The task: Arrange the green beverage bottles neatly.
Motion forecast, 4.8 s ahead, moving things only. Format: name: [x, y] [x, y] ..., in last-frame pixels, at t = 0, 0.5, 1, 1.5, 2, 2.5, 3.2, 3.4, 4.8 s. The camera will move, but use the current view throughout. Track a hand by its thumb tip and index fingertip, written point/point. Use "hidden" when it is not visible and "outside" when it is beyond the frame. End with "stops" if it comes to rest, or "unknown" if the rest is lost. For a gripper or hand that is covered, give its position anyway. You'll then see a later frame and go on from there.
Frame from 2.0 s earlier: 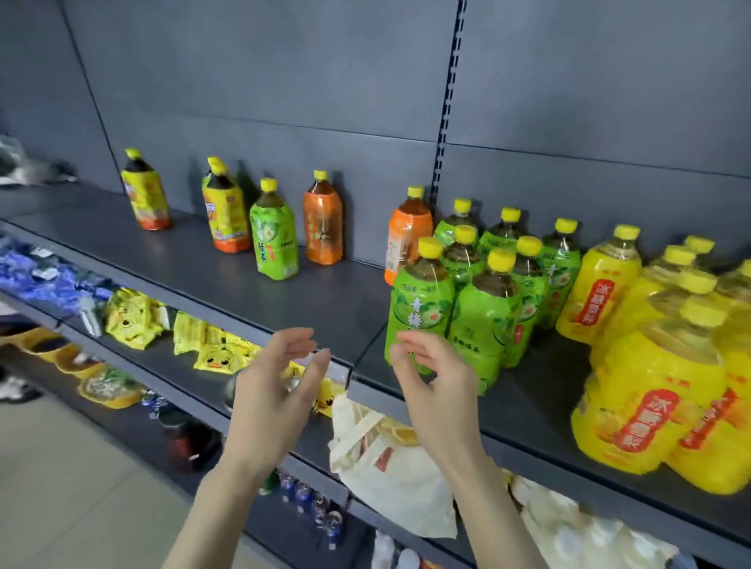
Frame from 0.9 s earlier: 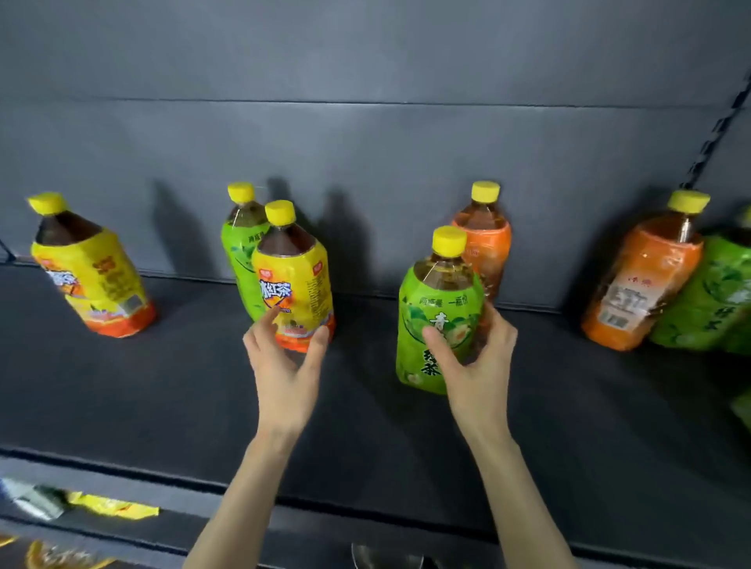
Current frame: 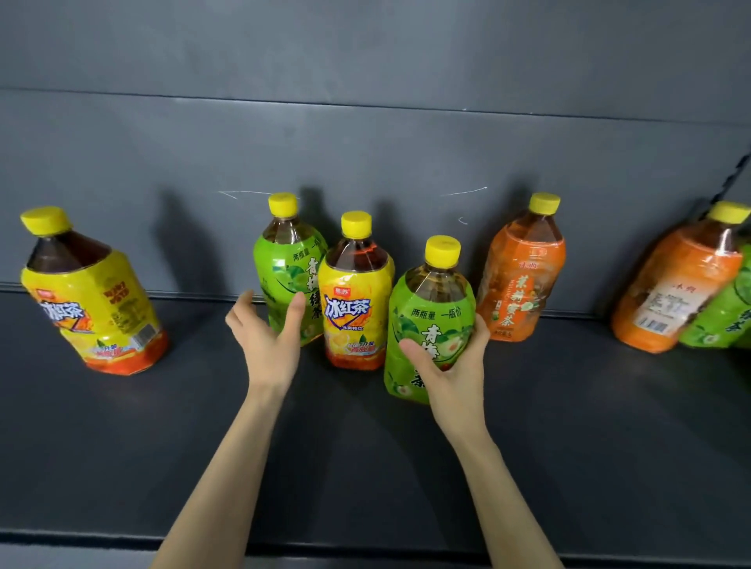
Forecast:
green plum tea bottle: [429, 326] [428, 331] [400, 370] [692, 502] outside outside outside outside outside
green plum tea bottle: [291, 272] [269, 303] [268, 347] [520, 417] outside outside outside outside outside
left hand: [303, 296]/[259, 288] [275, 314]/[263, 285] [259, 341]/[273, 323] [511, 378]/[517, 365] outside outside outside outside outside
right hand: [398, 342]/[458, 303] [386, 341]/[456, 311] [360, 385]/[413, 346] [732, 528]/[705, 453] unknown

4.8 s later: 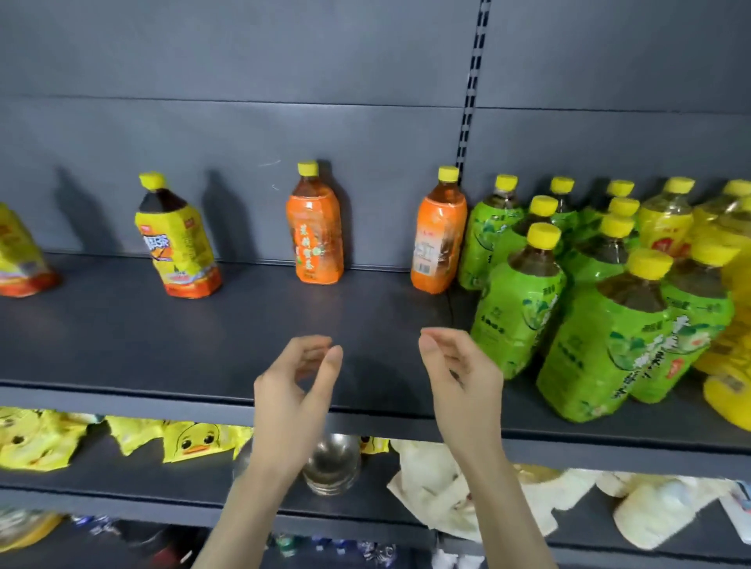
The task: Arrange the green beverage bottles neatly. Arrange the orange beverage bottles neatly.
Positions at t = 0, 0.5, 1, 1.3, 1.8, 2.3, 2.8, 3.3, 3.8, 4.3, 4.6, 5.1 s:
orange jasmine tea bottle: [315, 229] [315, 229] [313, 225] [313, 226] [287, 253] [273, 274] [421, 368] outside outside outside outside outside
orange jasmine tea bottle: [439, 235] [439, 235] [438, 233] [432, 234] [364, 259] [344, 287] [528, 401] outside outside outside outside outside
left hand: [336, 348]/[336, 344] [305, 260]/[298, 250] [324, 229]/[301, 225] [325, 230]/[306, 224] [289, 263]/[286, 245] [270, 281]/[278, 262] [436, 382]/[423, 349] outside outside outside outside outside
right hand: [423, 339]/[417, 335] [392, 262]/[390, 259] [416, 236]/[456, 230] [401, 226]/[449, 231] [326, 259]/[377, 251] [305, 276]/[352, 264] [510, 389]/[535, 366] outside outside outside outside outside

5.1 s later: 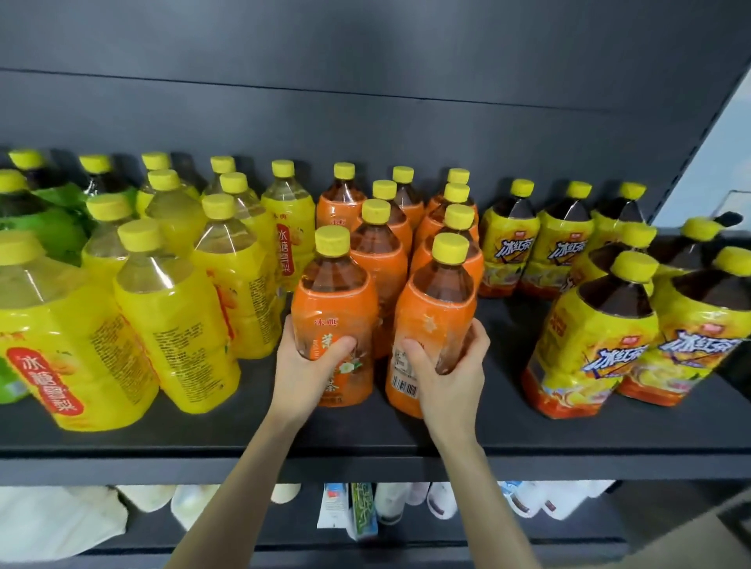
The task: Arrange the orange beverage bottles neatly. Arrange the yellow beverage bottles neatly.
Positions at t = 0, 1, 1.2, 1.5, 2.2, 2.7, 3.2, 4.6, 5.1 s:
left hand: [356, 339]/[319, 304] [220, 388]/[218, 382] outside outside outside outside outside outside outside
right hand: [401, 339]/[460, 312] [344, 396]/[357, 369] [116, 445]/[154, 400] outside outside outside outside outside outside

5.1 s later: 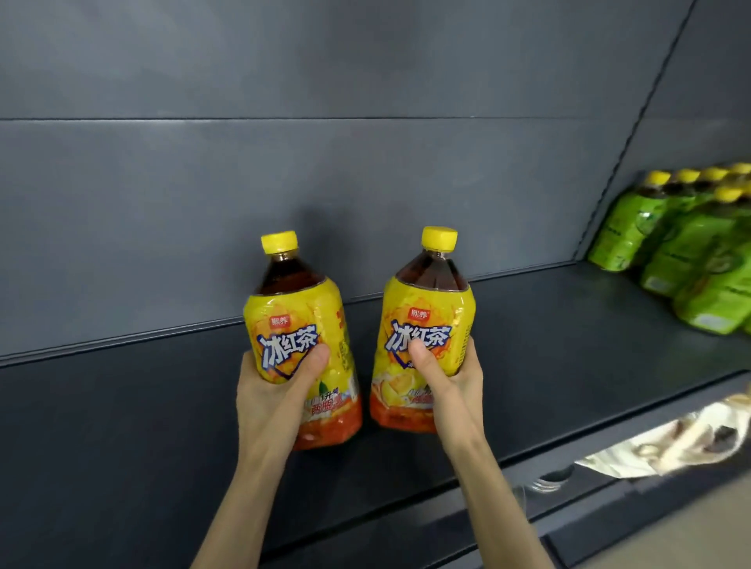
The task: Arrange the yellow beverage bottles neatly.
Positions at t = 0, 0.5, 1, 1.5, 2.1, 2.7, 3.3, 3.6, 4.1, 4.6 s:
yellow iced tea bottle: [422, 338] outside outside outside outside outside outside outside outside outside
yellow iced tea bottle: [303, 348] [704, 408] outside outside outside outside outside outside outside outside
left hand: [334, 350]/[293, 334] outside/[675, 384] outside outside outside outside outside outside outside outside
right hand: [408, 347]/[424, 325] outside outside outside outside outside outside outside outside outside

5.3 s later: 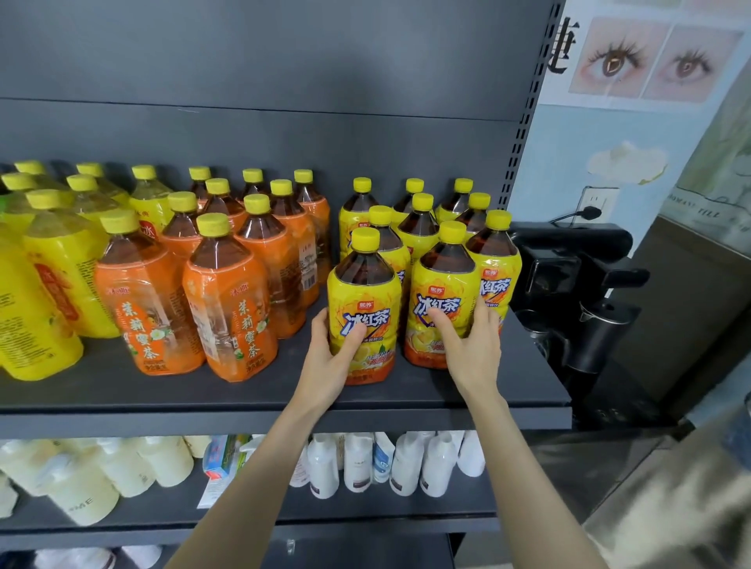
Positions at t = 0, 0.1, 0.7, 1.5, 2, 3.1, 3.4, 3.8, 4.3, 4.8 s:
yellow iced tea bottle: [441, 300] [442, 301] [429, 270] [429, 270] [429, 270] [429, 270] [429, 270] [424, 283] stops
yellow iced tea bottle: [364, 312] [364, 313] [387, 340] [434, 331] [423, 316] [399, 318] [349, 301] [350, 280] [359, 265] [363, 265]
yellow iced tea bottle: [387, 249] [387, 249] [387, 249] [359, 275] [358, 258] [356, 212] stops
left hand: [363, 325]/[340, 301] [364, 327]/[342, 302] [354, 336]/[373, 322] [363, 294]/[341, 268] [359, 275]/[341, 258] [347, 302]/[358, 300] [342, 307]/[336, 284] [354, 289]/[333, 272] [358, 279]/[334, 266] [357, 279]/[339, 265]
right hand: [430, 305]/[474, 289] [430, 305]/[472, 289] [393, 333]/[408, 301] [443, 329]/[467, 303] [442, 319]/[460, 297] [417, 319]/[433, 301] [364, 304]/[383, 284] [414, 294]/[468, 272] [416, 300]/[464, 277] [416, 302]/[465, 279]

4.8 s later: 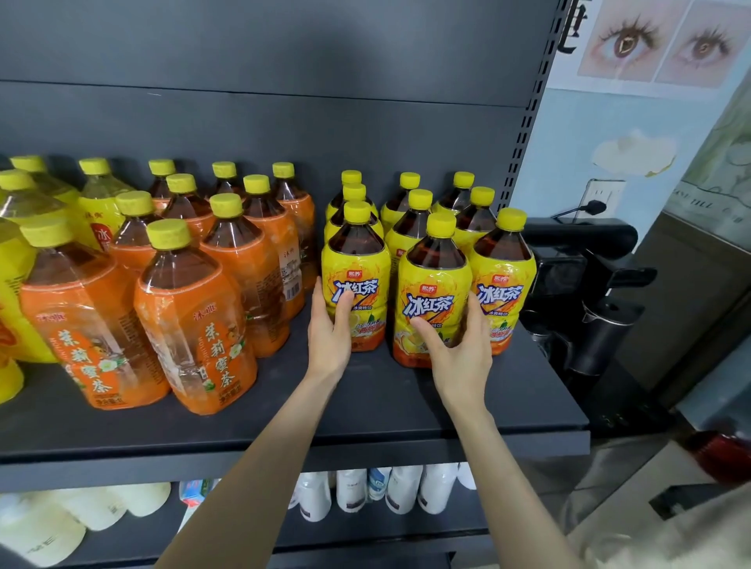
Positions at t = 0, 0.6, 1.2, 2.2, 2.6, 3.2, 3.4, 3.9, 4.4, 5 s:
yellow iced tea bottle: [431, 296] [410, 326] [348, 335] [364, 325] [359, 326] [359, 322] [357, 321] [390, 333] [430, 301] [422, 282]
yellow iced tea bottle: [356, 282] [378, 253] [378, 253] [378, 253] [378, 253] [378, 253] [378, 253] [378, 253] [359, 285] [357, 279]
yellow iced tea bottle: [408, 232] [408, 232] [414, 268] [426, 270] [427, 270] [419, 254] [417, 252] [431, 247] stops
left hand: [348, 290]/[327, 273] [346, 312]/[336, 300] [342, 305]/[311, 279] [337, 305]/[312, 282] [335, 306]/[308, 285] [336, 303]/[309, 282] [336, 306]/[309, 283] [351, 316]/[336, 287] [367, 300]/[316, 273] [357, 304]/[325, 275]
right hand: [416, 316]/[470, 287] [398, 336]/[440, 302] [424, 275]/[443, 246] [411, 264]/[435, 231] [409, 290]/[452, 252] [411, 283]/[444, 261] [411, 280]/[441, 265] [411, 341]/[410, 313] [426, 314]/[451, 289] [421, 298]/[445, 276]

